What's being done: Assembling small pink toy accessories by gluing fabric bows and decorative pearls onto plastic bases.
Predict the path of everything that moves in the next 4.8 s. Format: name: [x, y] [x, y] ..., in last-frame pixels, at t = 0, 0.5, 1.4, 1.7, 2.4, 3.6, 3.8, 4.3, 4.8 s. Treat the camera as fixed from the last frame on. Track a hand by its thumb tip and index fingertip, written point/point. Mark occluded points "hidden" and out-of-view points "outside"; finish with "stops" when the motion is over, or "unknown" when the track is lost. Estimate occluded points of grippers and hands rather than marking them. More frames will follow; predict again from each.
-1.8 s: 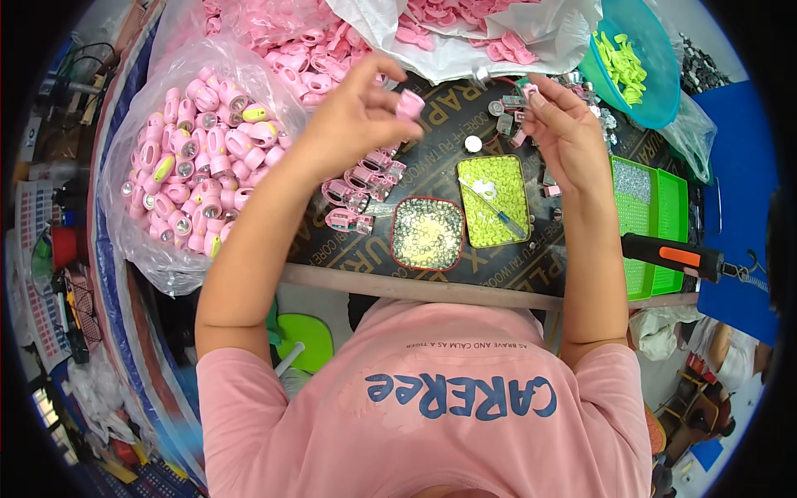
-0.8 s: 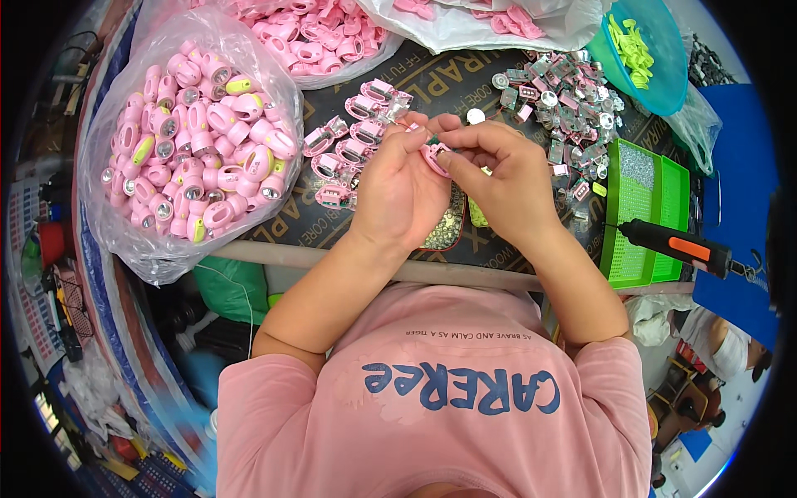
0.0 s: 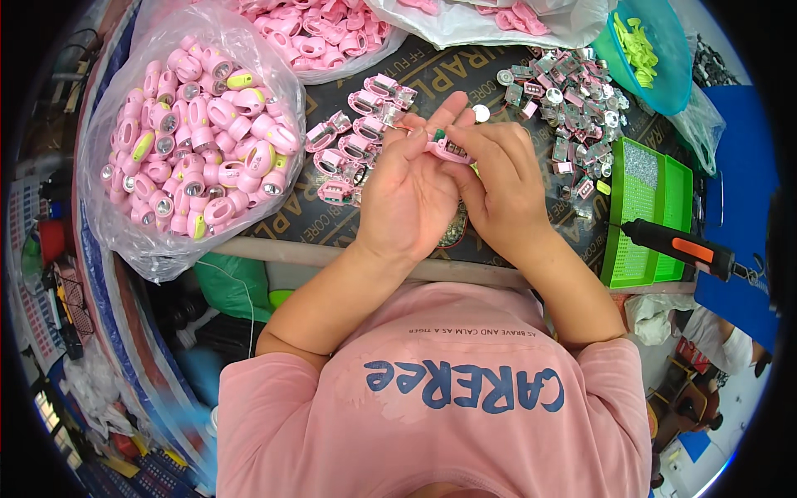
pink plastic shell: [448, 151] [433, 174] [426, 165] [430, 163] [438, 143] [402, 77] stops
LED battery module with silver reflector: [451, 148] [437, 188] [436, 156] [442, 155] [442, 141] [411, 81] stops
pink plastic shell: hidden hidden hidden hidden hidden hidden hidden [397, 65] [469, 145]
LED battery module with silver reflector: hidden hidden hidden hidden hidden [509, 99] [503, 96] [520, 81] [472, 132]
left hand: [408, 127]/[431, 117] [447, 171]/[456, 145] [446, 170]/[445, 153] [438, 167]/[427, 158] [436, 162]/[435, 117] [332, 27]/[338, 22] [327, 28]/[337, 21] [395, 55]/[403, 34] [451, 131]/[463, 125]
right hand: [452, 168]/[456, 136] [478, 128]/[473, 125] [470, 144]/[463, 144] [464, 155]/[464, 149] [452, 155]/[459, 146] [516, 98]/[521, 90] [512, 94]/[515, 89] [525, 80]/[523, 73] [486, 141]/[484, 125]

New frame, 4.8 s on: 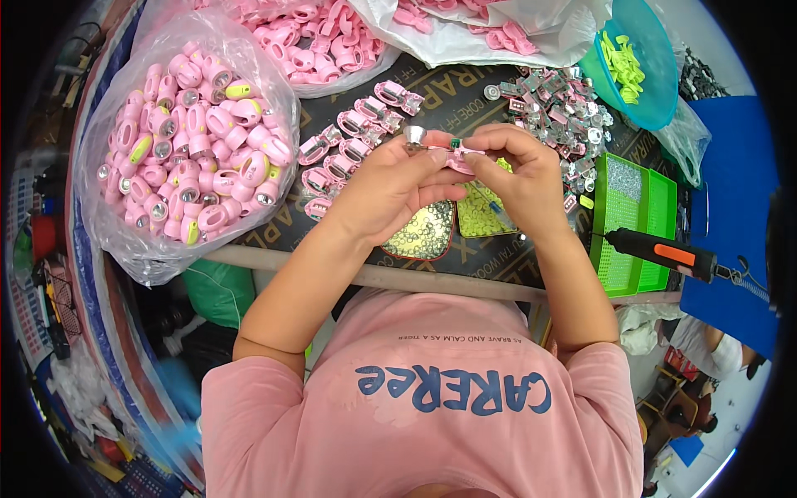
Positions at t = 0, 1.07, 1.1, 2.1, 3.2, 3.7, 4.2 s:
pink plastic shell: [456, 162] [453, 167] [453, 167] [425, 160] [425, 157] [421, 91] [419, 90]
LED battery module with silver reflector: [458, 149] [456, 163] [455, 163] [439, 154] [429, 154] [431, 92] [425, 92]
left hand: [439, 149]/[450, 142] [416, 152]/[439, 141] [416, 153]/[439, 142] [424, 160]/[431, 134] [430, 173]/[425, 143] [423, 105]/[432, 79] [412, 94]/[430, 77]
right hand: [471, 158]/[470, 143] [456, 184]/[460, 150] [457, 184]/[460, 152] [465, 143]/[460, 147] [439, 160]/[452, 160] [517, 108]/[515, 96] [514, 133]/[519, 124]

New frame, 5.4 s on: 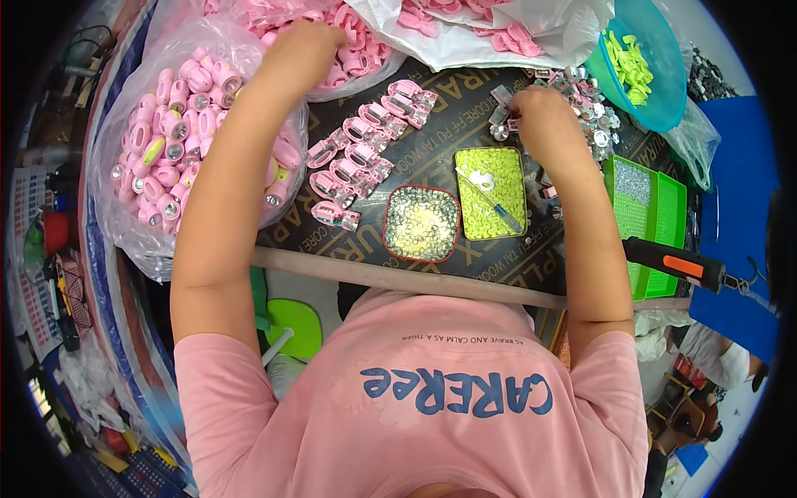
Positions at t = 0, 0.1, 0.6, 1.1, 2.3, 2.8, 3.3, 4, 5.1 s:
pink plastic shell: hidden hidden hidden [389, 123] [428, 194] [424, 193] [400, 168] [409, 189] [411, 190]
LED battery module with silver reflector: hidden hidden hidden [516, 81] [432, 185] [430, 189] [398, 174] [419, 178] [417, 183]
left hand: [326, 51]/[335, 42] [344, 64]/[348, 56] [344, 70]/[354, 40] [387, 112]/[404, 92] [420, 179]/[436, 168] [413, 173]/[427, 165] [411, 180]/[410, 154] [411, 190]/[413, 159] [424, 201]/[417, 171]
right hand: [526, 115]/[518, 108] [531, 108]/[523, 98] [495, 103]/[506, 88] [526, 83]/[520, 74] [449, 195]/[441, 173] [447, 202]/[433, 172] [445, 189]/[443, 164] [448, 168]/[436, 159] [441, 187]/[450, 179]

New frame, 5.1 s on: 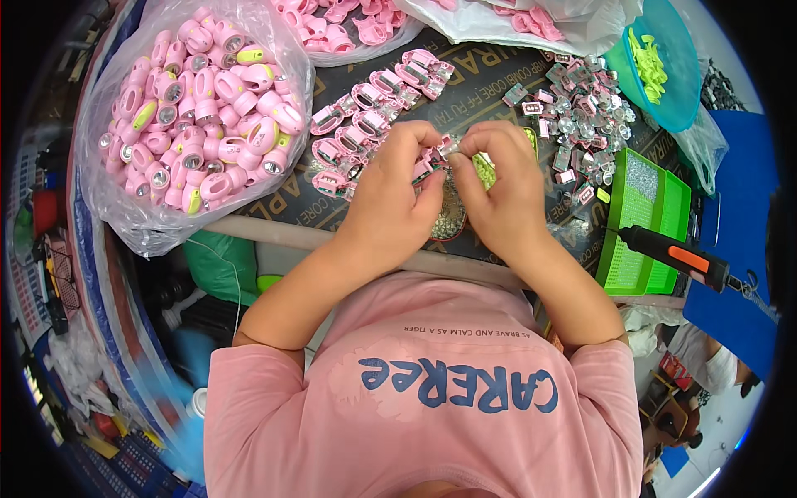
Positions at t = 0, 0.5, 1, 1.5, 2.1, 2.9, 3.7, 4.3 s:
pink plastic shell: [430, 162] [360, 106] [347, 104] stops
LED battery module with silver reflector: [437, 154] [372, 103] [356, 108] stops
pink plastic shell: hidden hidden hidden hidden [441, 149] [450, 169] [451, 175] [410, 175]
LED battery module with silver reflector: hidden hidden hidden [575, 91] [463, 140] [457, 157] [459, 170] [407, 185]
left hand: [438, 175]/[432, 143] [365, 114]/[362, 79] [321, 32]/[325, 20] [331, 13]/[328, 9] [437, 157]/[434, 136] [440, 168]/[438, 150] [430, 175]/[427, 157] [416, 159]/[430, 138]
right hand: [456, 162]/[467, 155] [531, 99]/[534, 95] [520, 100]/[530, 84] [575, 91]/[569, 76] [474, 150]/[467, 129] [471, 169]/[467, 155] [459, 185]/[466, 161] [466, 183]/[469, 167]

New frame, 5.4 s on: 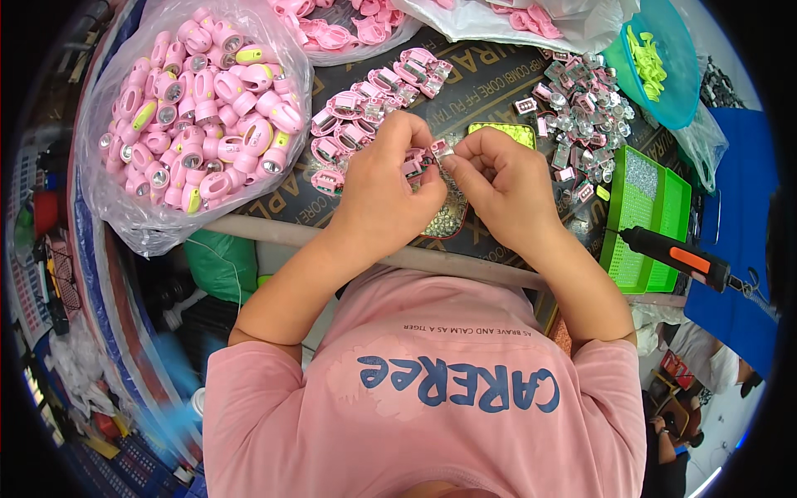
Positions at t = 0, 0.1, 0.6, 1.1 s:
pink plastic shell: [421, 161] [423, 159] [432, 155] [397, 83]
LED battery module with silver reflector: [428, 156] [430, 154] [436, 149] [406, 92]
left hand: [432, 171]/[423, 141] [435, 171]/[430, 135] [429, 167]/[439, 134] [382, 93]/[410, 76]
right hand: [446, 166]/[458, 167] [448, 162]/[460, 159] [439, 153]/[451, 156] [517, 100]/[515, 90]

